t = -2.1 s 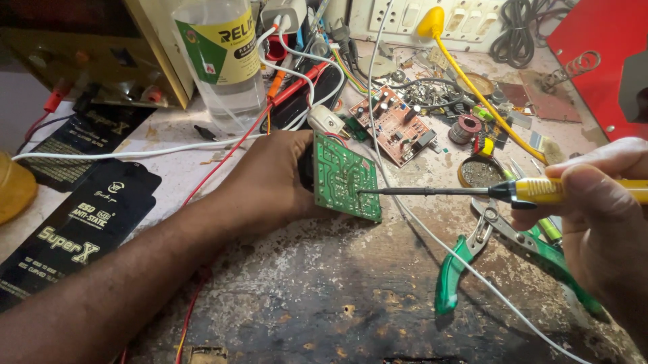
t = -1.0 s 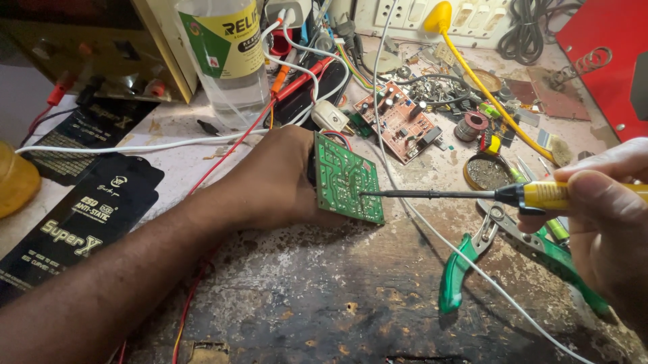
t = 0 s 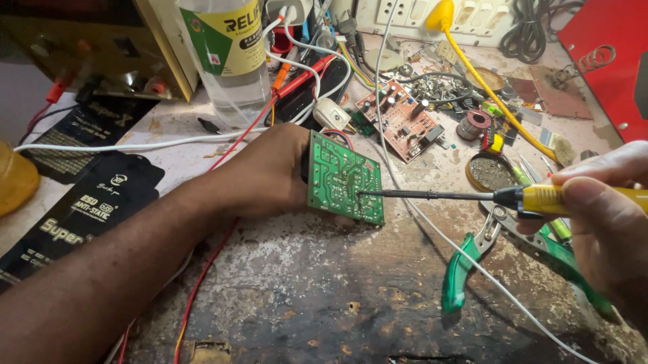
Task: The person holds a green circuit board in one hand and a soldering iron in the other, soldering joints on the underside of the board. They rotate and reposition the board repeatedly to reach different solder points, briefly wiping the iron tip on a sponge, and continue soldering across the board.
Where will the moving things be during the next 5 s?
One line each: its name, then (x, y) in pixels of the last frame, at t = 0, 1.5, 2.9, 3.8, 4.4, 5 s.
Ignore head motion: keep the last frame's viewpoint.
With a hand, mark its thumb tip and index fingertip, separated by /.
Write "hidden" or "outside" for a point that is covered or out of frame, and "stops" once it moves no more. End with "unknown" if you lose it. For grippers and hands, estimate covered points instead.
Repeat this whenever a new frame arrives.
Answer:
left hand: (347, 214)/(353, 187) (346, 214)/(352, 185) (341, 216)/(340, 190) (343, 216)/(340, 187) (349, 217)/(349, 191) (349, 217)/(352, 190)
right hand: (583, 183)/(575, 194) (604, 186)/(584, 194) (604, 194)/(575, 193) (604, 180)/(581, 191) (591, 181)/(576, 193) (600, 181)/(578, 190)

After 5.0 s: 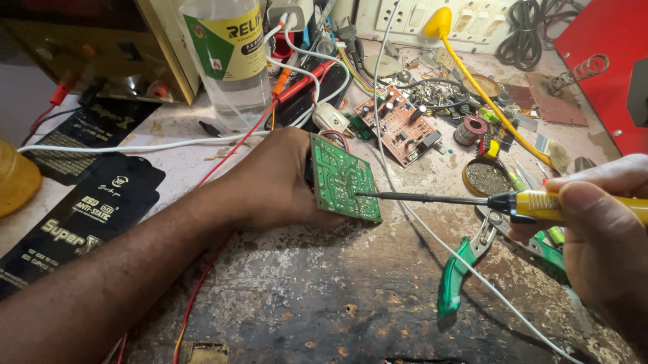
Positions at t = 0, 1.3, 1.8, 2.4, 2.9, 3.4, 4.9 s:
yellow soldering iron: (521, 203) (523, 200) (515, 188) (513, 185) (513, 188) (521, 183) (519, 200)
left hand: (339, 221)/(342, 194) (344, 213)/(334, 190) (346, 208)/(355, 182) (339, 216)/(340, 190) (340, 219)/(341, 192) (351, 207)/(353, 178) (339, 201)/(343, 179)
right hand: (583, 188)/(563, 196) (582, 179)/(563, 191) (578, 172)/(553, 180) (575, 168)/(552, 184) (570, 172)/(551, 186) (586, 164)/(563, 182) (569, 192)/(564, 195)

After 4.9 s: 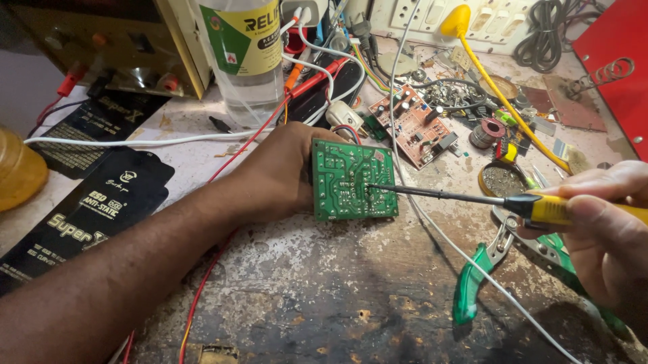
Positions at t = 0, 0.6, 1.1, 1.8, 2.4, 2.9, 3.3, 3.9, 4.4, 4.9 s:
yellow soldering iron: (536, 207) (537, 194) (538, 196) (538, 195) (538, 198) (537, 191) (543, 191) (538, 196) (536, 193) (530, 192)
left hand: (348, 204)/(352, 181) (351, 203)/(355, 183) (351, 204)/(355, 183) (350, 202)/(352, 181) (350, 198)/(354, 177) (348, 199)/(353, 176) (358, 203)/(359, 172) (333, 202)/(355, 176) (334, 201)/(352, 177) (346, 199)/(359, 161)
right hand: (591, 200)/(585, 204) (592, 176)/(577, 196) (594, 176)/(579, 196) (594, 180)/(572, 197) (592, 182)/(580, 202) (596, 168)/(559, 191) (596, 173)/(580, 193) (589, 177)/(578, 192) (590, 176)/(579, 194) (576, 177)/(566, 194)

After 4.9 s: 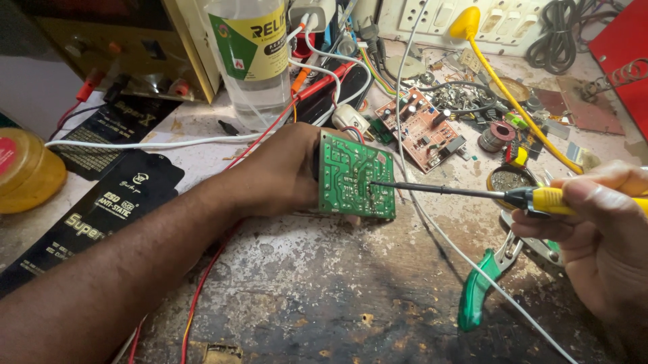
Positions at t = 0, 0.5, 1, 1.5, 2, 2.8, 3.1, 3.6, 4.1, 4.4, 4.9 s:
green circuit board: (356, 177) (356, 184) (355, 183) (354, 184) (357, 186) (356, 185) (355, 183) (360, 201) (358, 189) (360, 186) (357, 193)
yellow soldering iron: (537, 199) (541, 201) (541, 203) (532, 187) (545, 187) (538, 187) (536, 189) (568, 191) (555, 188) (557, 187) (544, 194)
left hand: (353, 204)/(367, 168) (345, 210)/(360, 181) (346, 209)/(365, 180) (348, 207)/(362, 181) (349, 209)/(366, 182) (349, 208)/(362, 184) (342, 204)/(351, 185) (347, 229)/(364, 199) (345, 229)/(362, 182) (351, 226)/(371, 184) (348, 233)/(361, 194)
right hand: (584, 186)/(573, 203) (591, 184)/(575, 197) (591, 186)/(581, 204) (578, 174)/(562, 173) (606, 167)/(588, 183) (590, 169)/(565, 181) (585, 171)/(563, 181) (632, 174)/(607, 196) (620, 165)/(600, 192) (622, 165)/(601, 192) (604, 174)/(582, 191)

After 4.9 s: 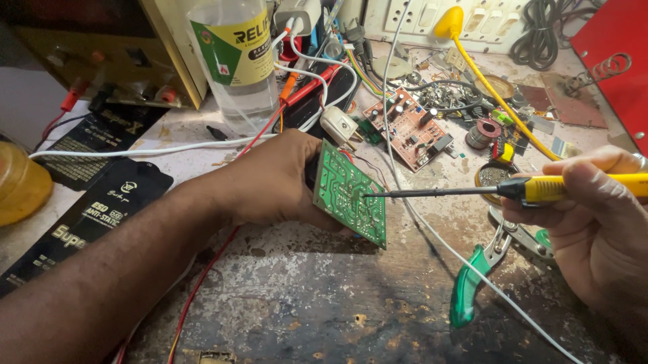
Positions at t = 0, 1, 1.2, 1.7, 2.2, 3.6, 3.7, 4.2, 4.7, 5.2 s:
left hand: (343, 234)/(355, 195) (349, 234)/(356, 201) (353, 232)/(360, 195) (351, 236)/(358, 188) (352, 235)/(363, 194) (361, 239)/(350, 161) (362, 245)/(351, 156) (357, 247)/(350, 160) (364, 245)/(350, 154) (363, 244)/(347, 153)
right hand: (584, 168)/(564, 186) (580, 171)/(573, 198) (583, 164)/(572, 193) (591, 167)/(575, 192) (593, 168)/(575, 194) (586, 177)/(571, 196) (587, 178)/(577, 193) (578, 183)/(565, 202) (584, 180)/(567, 199) (583, 177)/(563, 197)

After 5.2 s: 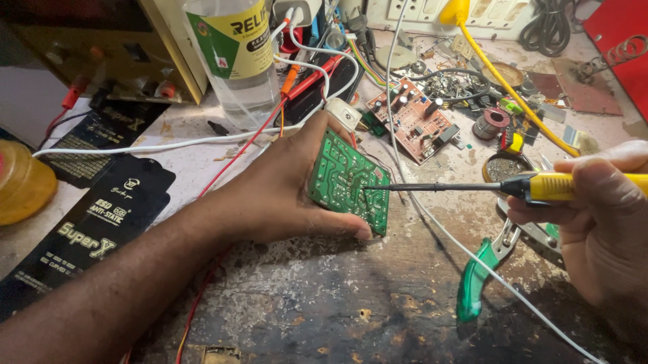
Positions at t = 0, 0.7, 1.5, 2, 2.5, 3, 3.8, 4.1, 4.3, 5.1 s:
left hand: (363, 241)/(346, 146) (364, 239)/(346, 145) (367, 238)/(348, 145) (366, 238)/(347, 143) (364, 238)/(347, 140) (363, 239)/(346, 143) (366, 239)/(348, 130) (363, 240)/(346, 141) stops

